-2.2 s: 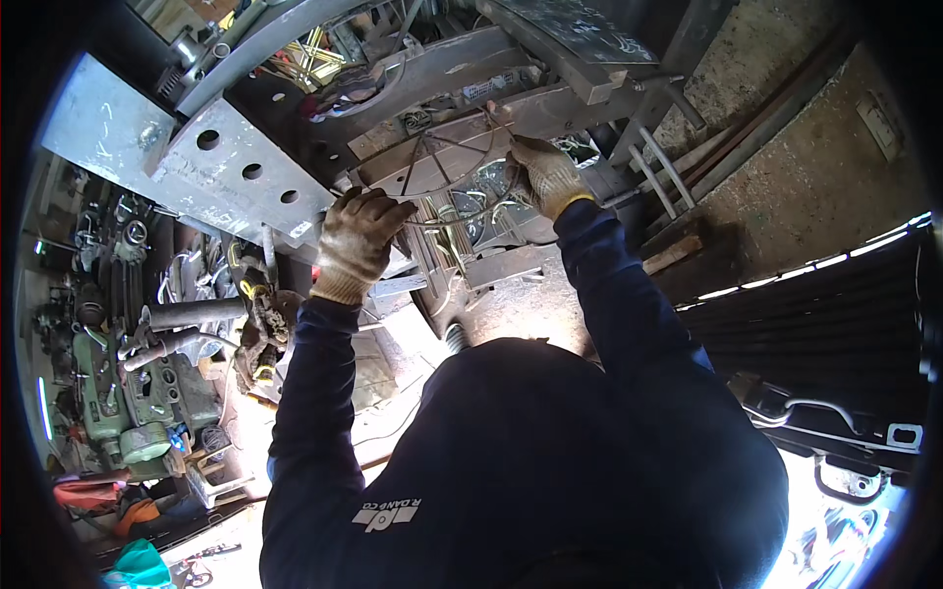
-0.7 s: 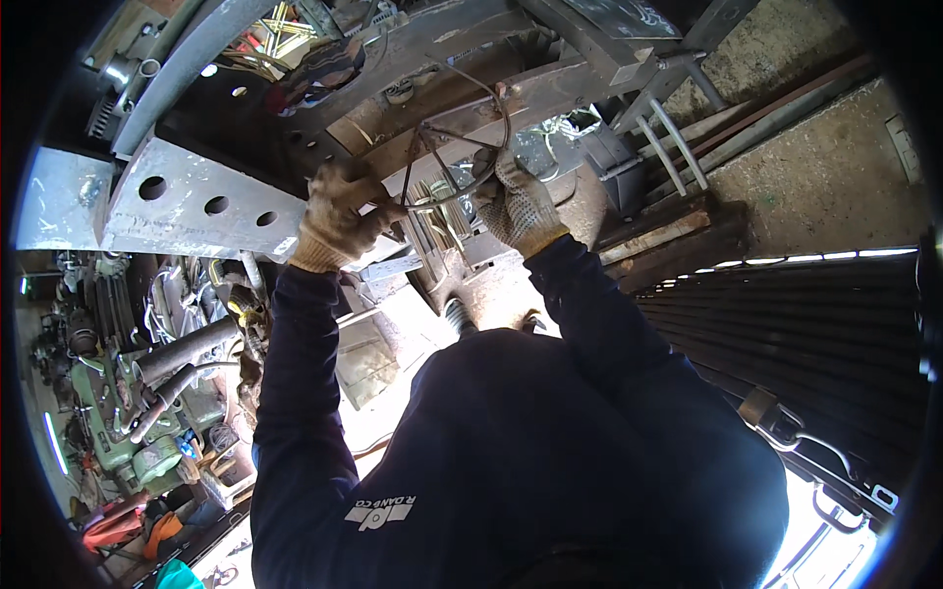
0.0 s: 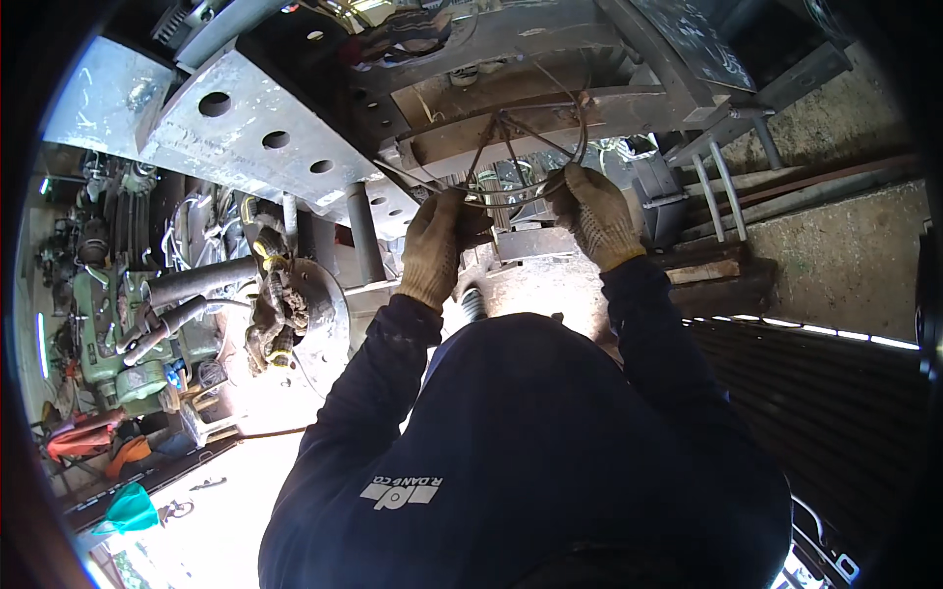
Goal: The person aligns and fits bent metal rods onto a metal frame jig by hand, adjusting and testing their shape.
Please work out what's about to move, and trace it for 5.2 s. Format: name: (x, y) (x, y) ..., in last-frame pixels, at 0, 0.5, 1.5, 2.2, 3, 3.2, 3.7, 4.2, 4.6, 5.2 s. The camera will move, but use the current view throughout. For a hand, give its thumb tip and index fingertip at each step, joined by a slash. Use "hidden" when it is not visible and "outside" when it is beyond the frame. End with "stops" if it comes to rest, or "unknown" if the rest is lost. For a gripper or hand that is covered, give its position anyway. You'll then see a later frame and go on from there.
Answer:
U-shaped bent metal rod: (511, 203) (503, 201) (512, 209) (515, 212) (511, 224) (511, 223) (516, 222) (515, 205) stops
left hand: (448, 193)/(467, 196) (427, 174)/(443, 184) (447, 189)/(465, 199) (447, 193)/(465, 201) (449, 203)/(464, 213) (454, 205)/(469, 214) (452, 199)/(467, 210) (445, 187)/(463, 195) stops
right hand: (573, 167)/(555, 181) (553, 183)/(535, 197) (554, 187)/(538, 198) (581, 169)/(565, 180) (587, 177)/(570, 193) (590, 177)/(573, 191) (587, 176)/(568, 189) (584, 162)/(567, 176) (582, 163)/(566, 173) (591, 158)/(552, 159)

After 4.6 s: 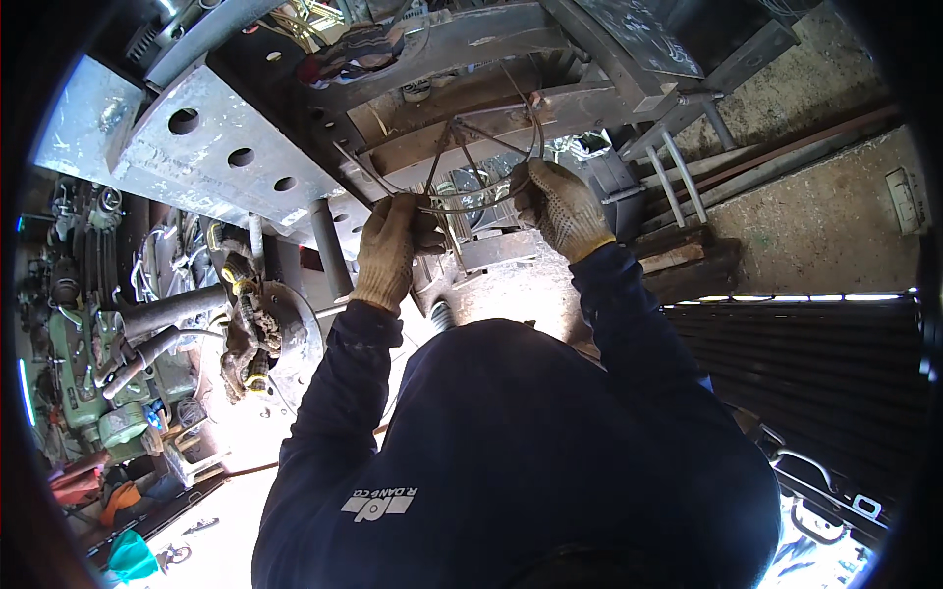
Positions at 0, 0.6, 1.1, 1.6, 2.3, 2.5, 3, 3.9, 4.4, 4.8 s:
left hand: (404, 196)/(426, 203) (401, 196)/(423, 199) (405, 196)/(423, 205) (409, 200)/(425, 212) (382, 201)/(418, 191) (380, 199)/(416, 188) (375, 201)/(420, 194) (375, 205)/(418, 194) (377, 207)/(419, 198) (386, 200)/(422, 197)
right hand: (538, 161)/(524, 172) (546, 155)/(509, 161) (571, 142)/(516, 141) (573, 143)/(516, 141) (575, 155)/(526, 151) (567, 152)/(530, 150) (563, 154)/(514, 154) (520, 173)/(518, 171) (473, 224)/(478, 195) (461, 219)/(480, 196)

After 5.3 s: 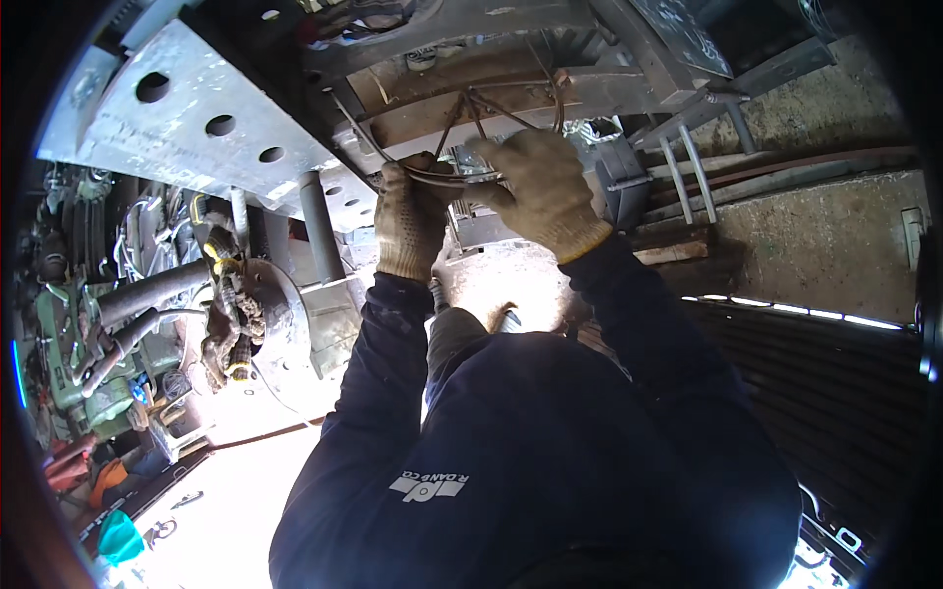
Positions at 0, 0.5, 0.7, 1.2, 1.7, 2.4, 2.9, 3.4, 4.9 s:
U-shaped bent metal rod: (474, 181) (486, 193) (493, 208) (584, 231) (613, 276) (618, 106) (570, 95) (348, 188) (197, 437)
left hand: (377, 168)/(418, 154) (414, 175)/(428, 182) (419, 186)/(435, 192) (453, 179)/(471, 172) (486, 227)/(423, 107) (349, 257)/(386, 253) (217, 291)/(347, 230) (230, 381)/(285, 305) (239, 476)/(236, 460)
right hand: (470, 197)/(484, 163) (555, 129)/(545, 142) (592, 130)/(571, 135) (742, 163)/(694, 136) (779, 190)/(748, 149) (708, 208)/(673, 176) (737, 192)/(677, 207) (659, 159)/(592, 189) (205, 420)/(203, 406)

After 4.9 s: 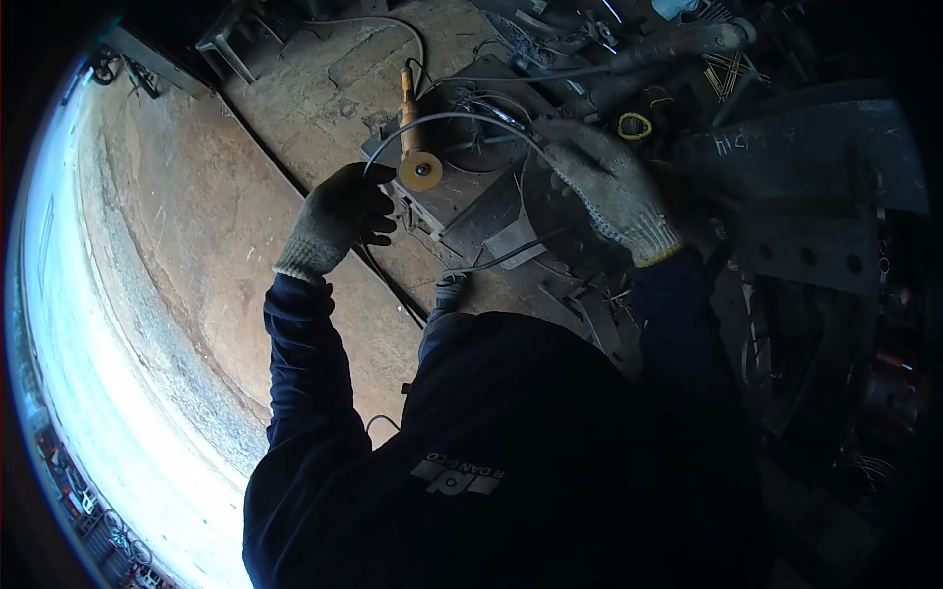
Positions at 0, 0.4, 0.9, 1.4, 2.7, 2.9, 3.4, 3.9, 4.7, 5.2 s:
U-shaped bent metal rod: (449, 115) (423, 97) (475, 94) (515, 105) hidden hidden hidden hidden hidden hidden
long rusty metal rod: hidden hidden hidden hidden hidden hidden hidden hidden (664, 388) (697, 425)
left hand: (374, 187)/(384, 171) (375, 151)/(386, 148) (476, 119)/(483, 118) (464, 90)/(465, 85) (668, 398)/(679, 387) (611, 376)/(611, 371) (554, 279)/(545, 270) (557, 273)/(550, 272) (587, 435)/(590, 425) (767, 350)/(778, 340)
right hand: (550, 164)/(538, 146) (627, 220)/(621, 192) (646, 299)/(638, 290) (657, 325)/(656, 316) (635, 406)/(632, 395) (627, 433)/(618, 427) (516, 488)/(508, 487) (526, 479)/(518, 476) (644, 391)/(643, 382) (651, 458)/(656, 452)

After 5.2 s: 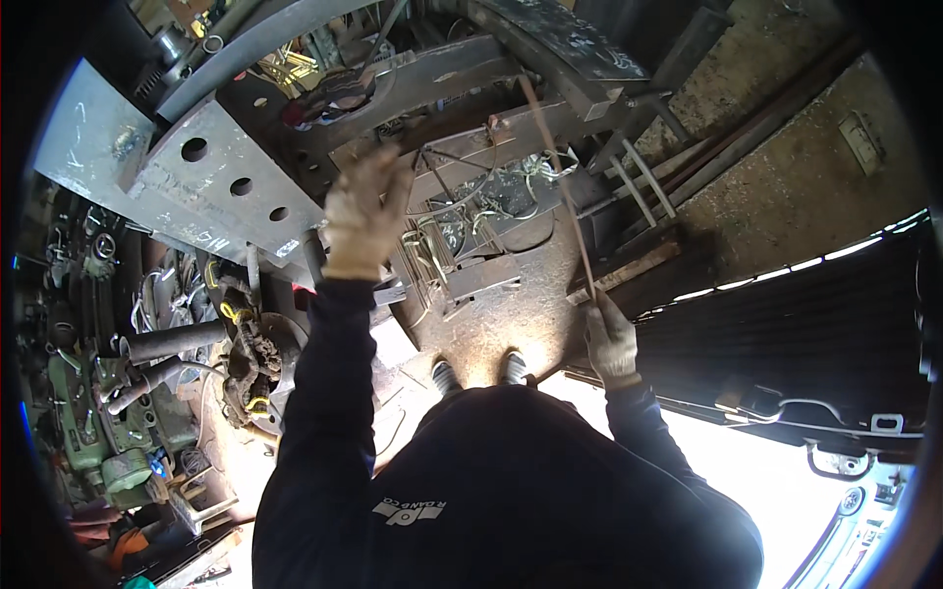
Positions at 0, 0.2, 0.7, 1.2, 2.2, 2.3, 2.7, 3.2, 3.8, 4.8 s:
long rusty metal rod: (575, 228) (556, 229) (556, 235) (558, 231) (569, 238) (565, 236) (576, 244) (568, 240) (569, 250) (550, 221)
left hand: (410, 176)/(400, 153) (377, 146)/(356, 137) (388, 155)/(371, 155) (386, 148)/(367, 140) (395, 145)/(377, 140) (389, 145)/(368, 137) (393, 146)/(374, 141) (392, 147)/(370, 139) (389, 148)/(363, 136) (382, 146)/(367, 139)
right hand: (593, 311)/(594, 295) (582, 285)/(580, 267) (579, 282)/(572, 265) (579, 271)/(566, 258) (585, 275)/(577, 257) (580, 284)/(572, 256) (593, 282)/(576, 250) (585, 274)/(572, 260) (582, 266)/(566, 263) (580, 265)/(564, 263)

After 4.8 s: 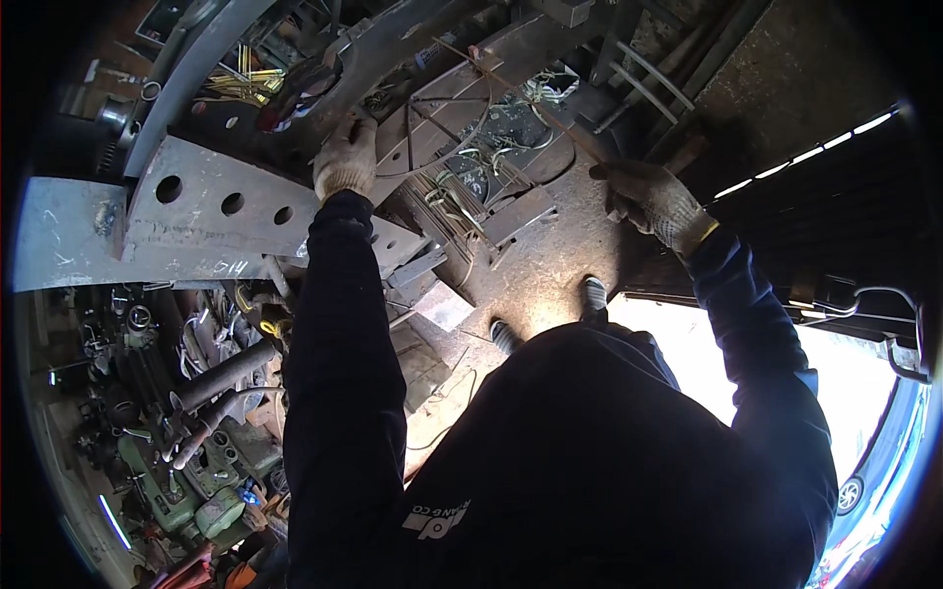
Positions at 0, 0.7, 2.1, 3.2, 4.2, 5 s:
long rusty metal rod: (567, 135) (556, 120) (558, 128) (504, 143) (515, 121) (503, 105)
left hand: (367, 116)/(350, 115) (366, 118)/(356, 127) (367, 119)/(357, 126) (373, 118)/(365, 124) (369, 120)/(362, 129) (371, 123)/(362, 131)
right hand: (612, 174)/(595, 177) (590, 159)/(588, 158) (593, 160)/(586, 169) (505, 177)/(488, 170) (515, 150)/(494, 152) (501, 116)/(481, 140)

